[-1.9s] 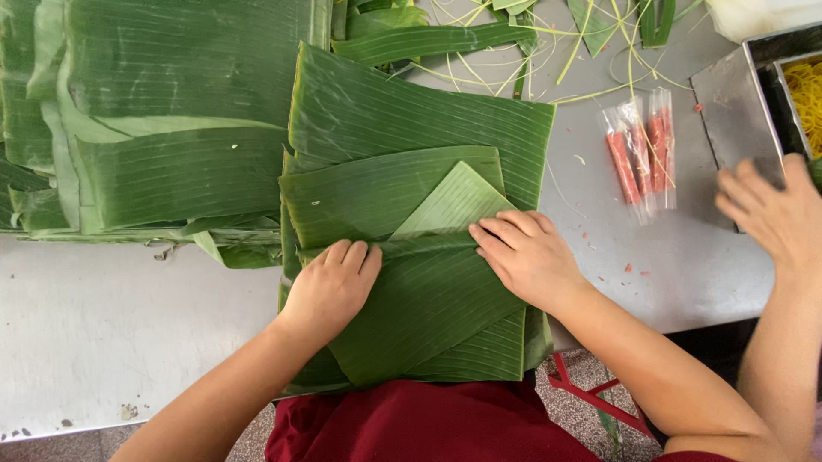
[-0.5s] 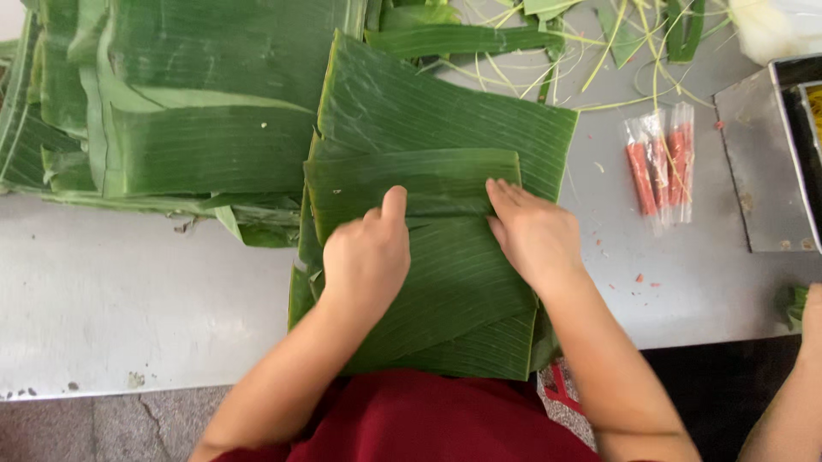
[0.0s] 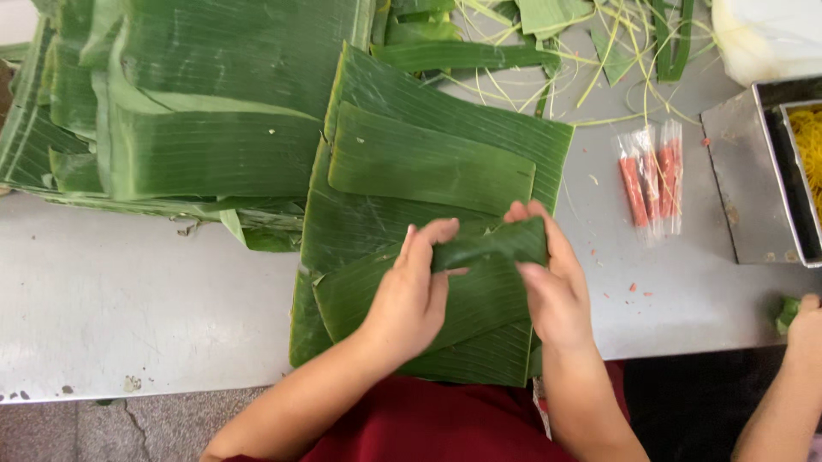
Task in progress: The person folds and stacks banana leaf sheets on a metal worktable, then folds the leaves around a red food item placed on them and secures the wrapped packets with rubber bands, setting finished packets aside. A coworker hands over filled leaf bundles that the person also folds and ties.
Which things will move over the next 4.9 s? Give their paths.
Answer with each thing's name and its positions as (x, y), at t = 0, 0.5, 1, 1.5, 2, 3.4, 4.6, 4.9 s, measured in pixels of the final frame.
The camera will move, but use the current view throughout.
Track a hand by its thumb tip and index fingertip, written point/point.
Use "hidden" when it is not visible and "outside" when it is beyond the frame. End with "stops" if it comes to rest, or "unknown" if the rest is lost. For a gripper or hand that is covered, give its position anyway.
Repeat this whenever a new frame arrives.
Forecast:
rolled banana leaf packet: (488, 246) (503, 272) outside stops
banana leaf wrapper strip: (469, 302) (469, 302) (448, 281) (439, 247) (404, 248) (478, 228) stops
dark banana leaf strip: (430, 163) (430, 163) (430, 163) (430, 163) (426, 126) (250, 209) (408, 286) (397, 266)
plastic-wrapped red food stick: (633, 189) (633, 189) (633, 189) (633, 189) (633, 189) (633, 189) (619, 197) (426, 274)
left hand: (438, 272)/(451, 221) (462, 298)/(482, 275) (432, 289)/(422, 224) (390, 235)/(389, 226) (414, 312)/(430, 288) (284, 239)/(300, 236) (382, 322)/(401, 304) (396, 309)/(409, 293)
right hand: (526, 264)/(529, 206) (563, 265)/(543, 229) (779, 207)/(805, 201) (654, 197)/(667, 174) (499, 194)/(515, 150) (493, 395)/(511, 408) (614, 215)/(624, 215) (453, 317)/(454, 286)

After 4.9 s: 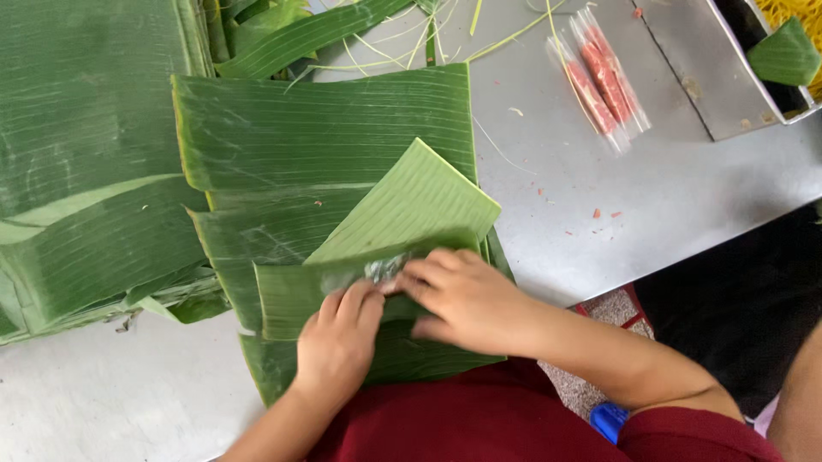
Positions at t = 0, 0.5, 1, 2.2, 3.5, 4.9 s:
banana leaf wrapper strip: (398, 212) (397, 223) (396, 222) (363, 224) outside hidden
dark banana leaf strip: (347, 280) (378, 281) hidden hidden hidden hidden
large dark banana leaf sheet: (321, 154) (321, 154) (321, 154) (321, 154) (321, 154) (145, 123)
left hand: (369, 316)/(377, 296) (355, 303)/(358, 287) (339, 274)/(329, 268) (318, 256)/(322, 243) (406, 303)/(408, 265) (286, 342)/(251, 341)
right hand: (415, 313)/(408, 279) (427, 293)/(410, 275) (433, 253)/(423, 237) (428, 216)/(410, 182) outside (334, 120)/(325, 112)

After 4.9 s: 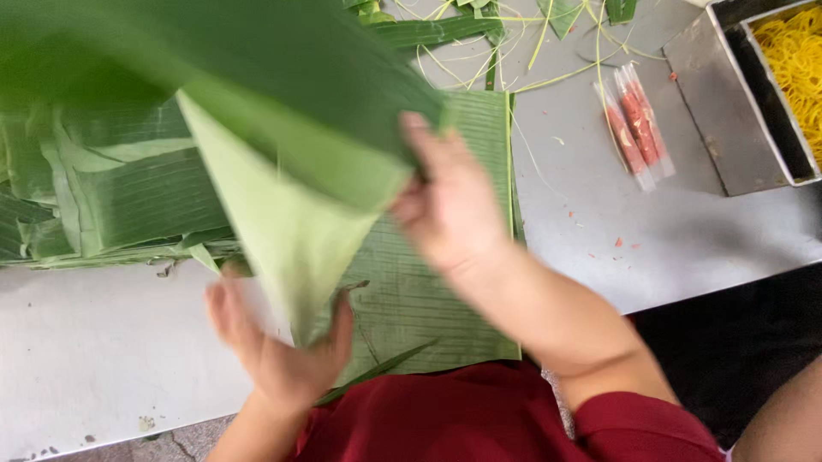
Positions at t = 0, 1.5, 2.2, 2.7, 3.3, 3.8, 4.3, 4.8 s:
plastic-wrapped red food stick: (624, 137) (624, 137) (624, 137) (624, 137) (624, 137) (624, 137) (624, 133) (716, 58)
banana leaf wrapper strip: hidden (436, 286) (389, 239) (374, 223) (457, 211) stops
dark banana leaf strip: hidden (390, 248) (720, 73) (460, 118) (356, 218) (96, 302) (405, 299) (422, 266)
left hand: (324, 307)/(305, 293) (412, 332)/(437, 287) (400, 283)/(408, 242) (367, 221)/(407, 222) (329, 250)/(344, 224) (235, 307)/(215, 282) (370, 340)/(376, 304) (390, 307)/(393, 288)
right hand: (415, 111)/(402, 106) (516, 246)/(494, 185) (720, 108)/(713, 93) (520, 224)/(502, 219) (450, 276)/(440, 279) (518, 187)/(505, 180) (625, 151)/(637, 150) (707, 98)/(706, 76)

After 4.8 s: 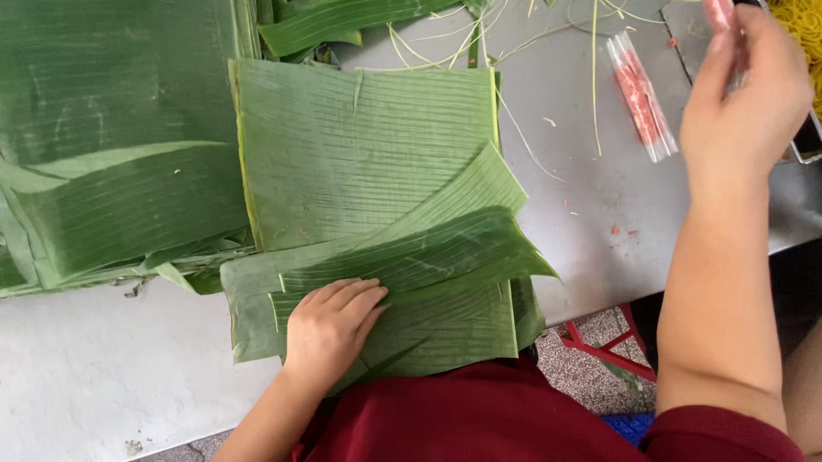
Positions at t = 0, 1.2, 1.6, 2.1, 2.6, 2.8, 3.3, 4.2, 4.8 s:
plastic-wrapped red food stick: (637, 103) (637, 103) (637, 103) (637, 103) (637, 103) (637, 103) (637, 103) (637, 103) (630, 58)
banana leaf wrapper strip: (443, 205) (443, 205) (431, 201) (397, 248) (387, 237) (391, 224) (411, 256) (661, 132) (783, 71)
dark banana leaf strip: (411, 263) (412, 259) (400, 235) hidden hidden hidden hidden hidden hidden
left hand: (380, 308)/(381, 289) (368, 281)/(360, 273) (356, 267)/(352, 251) (345, 287)/(353, 274) (347, 260)/(343, 244) (344, 248)/(348, 221) (398, 286)/(371, 222) (395, 280)/(377, 223) (398, 265)/(391, 224)
right hand: (710, 69)/(710, 44) (463, 263)/(461, 244) (455, 228)/(444, 215) (441, 253)/(441, 224) (458, 225)/(444, 208) (462, 217)/(451, 182) (444, 265)/(462, 193) unknown

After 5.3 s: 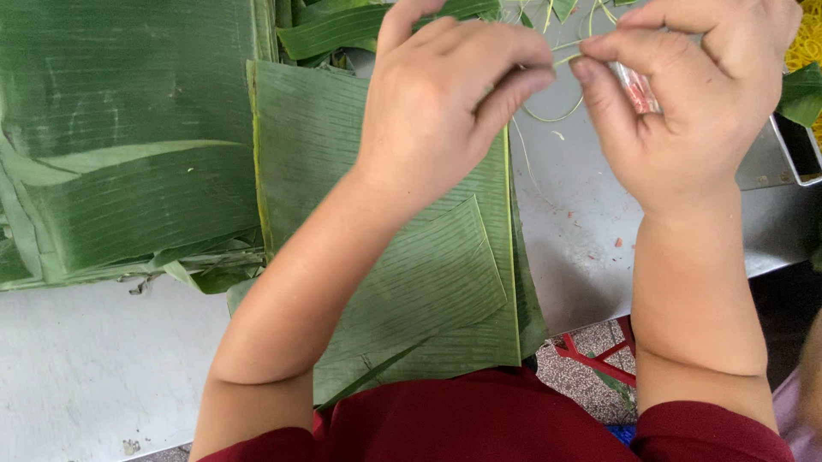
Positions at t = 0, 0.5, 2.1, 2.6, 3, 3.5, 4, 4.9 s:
plastic-wrapped red food stick: (636, 90) (639, 123) (639, 123) (639, 123) (639, 123) (638, 116) (588, 124) hidden
pale banana leaf strip: (405, 282) (405, 282) (364, 241) (435, 214) stops
large pale banana leaf sheet: (321, 148) (321, 148) (351, 161) (383, 211) stops
narrow banana leaf strip: hidden hidden hidden (349, 175) (25, 178) (374, 261) (409, 265) (413, 270)
left hand: (535, 78)/(531, 60) (406, 216)/(403, 152) (440, 194)/(435, 146) (321, 166)/(337, 151) (64, 224)/(61, 209) (346, 293)/(350, 262) (384, 297)/(396, 277) (373, 289)/(380, 276)
right hand: (601, 94)/(608, 75) (585, 29)/outside (714, 166)/(734, 155) (500, 267)/(490, 216) (483, 303)/(508, 300) (633, 141)/(652, 136) (591, 157)/(600, 152) (458, 282)/(443, 265)

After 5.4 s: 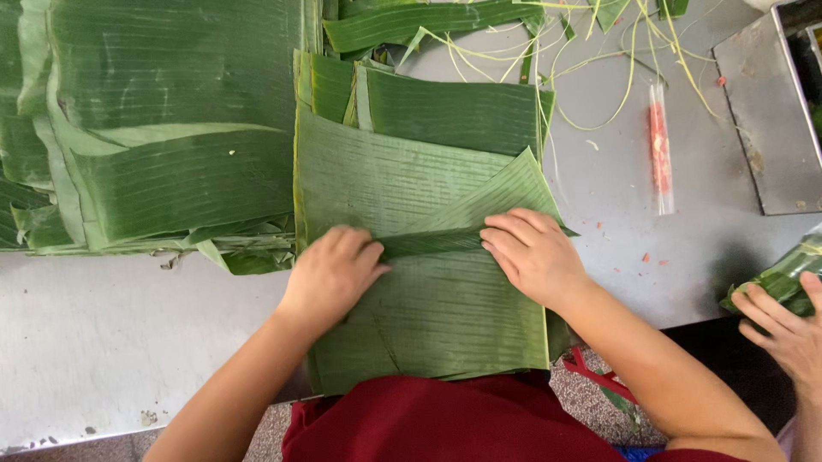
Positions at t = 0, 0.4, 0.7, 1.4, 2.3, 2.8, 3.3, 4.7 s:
pale banana leaf strip: (469, 208) (437, 253) (433, 254) (509, 240) outside hidden hidden hidden
large pale banana leaf sheet: (392, 186) (392, 186) (392, 186) (392, 186) (392, 186) (392, 186) (392, 186) (495, 100)
left hand: (374, 270)/(375, 251) (371, 290)/(374, 273) (363, 285)/(367, 273) (430, 270)/(421, 213) (411, 283)/(412, 236) (397, 297)/(405, 276) (425, 322)/(433, 294) (440, 322)/(456, 288)
right hand: (489, 247)/(484, 231) (490, 259)/(483, 236) (488, 260)/(483, 236) (512, 231)/(534, 177) outside unknown

